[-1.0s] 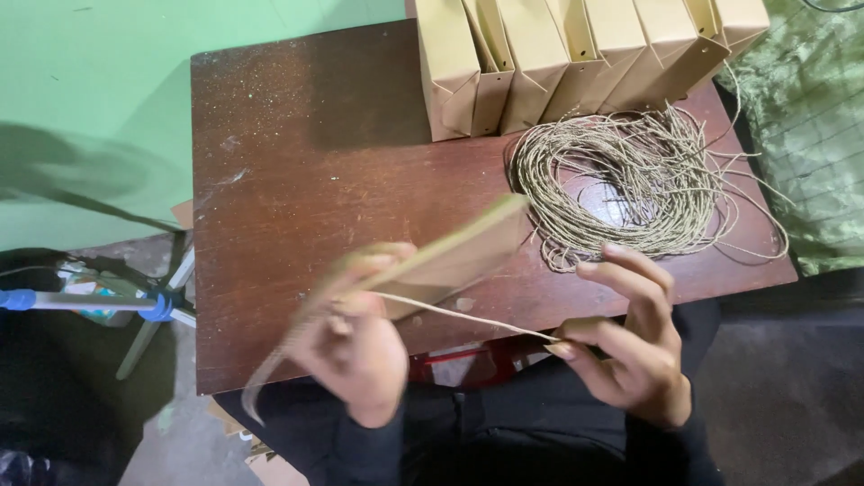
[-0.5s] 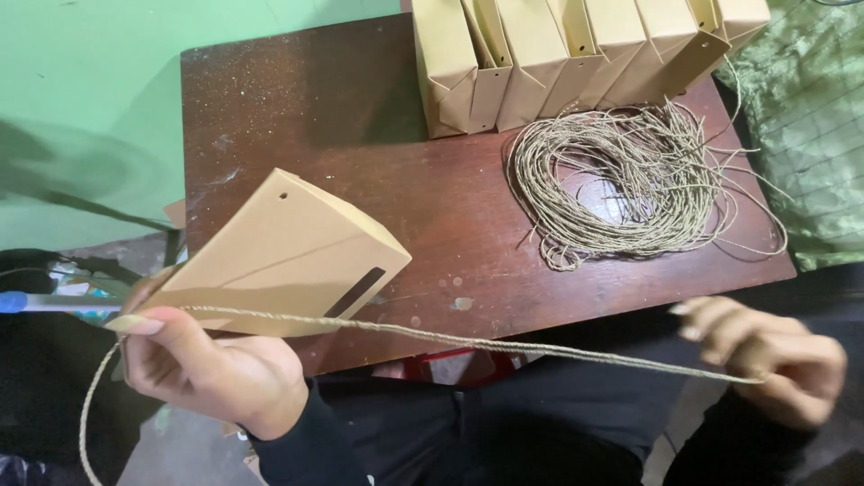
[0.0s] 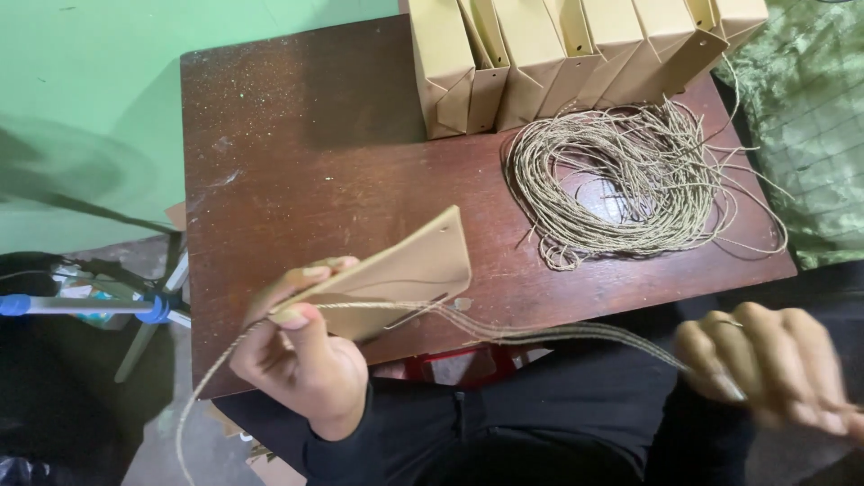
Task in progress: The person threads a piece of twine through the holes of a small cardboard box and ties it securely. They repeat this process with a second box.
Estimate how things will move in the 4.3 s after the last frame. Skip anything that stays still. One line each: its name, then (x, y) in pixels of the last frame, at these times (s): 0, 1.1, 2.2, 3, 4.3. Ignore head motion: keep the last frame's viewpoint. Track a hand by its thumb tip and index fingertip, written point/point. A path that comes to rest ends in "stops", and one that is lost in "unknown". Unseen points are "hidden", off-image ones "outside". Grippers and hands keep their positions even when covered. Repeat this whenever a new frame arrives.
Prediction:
small tan cardboard box: (385, 281) (466, 296) (475, 300) (483, 307) (496, 329)
single piece of twine: (475, 328) (467, 408) (476, 413) (545, 458) hidden
left hand: (299, 297)/(319, 292) (396, 343)/(416, 309) (449, 384)/(455, 344) (504, 423)/(502, 370) (542, 385)/(574, 374)
right hand: (850, 435)/(840, 421) (586, 375)/(561, 350) (553, 355)/(568, 344) (577, 316)/(572, 324) (593, 343)/(587, 337)

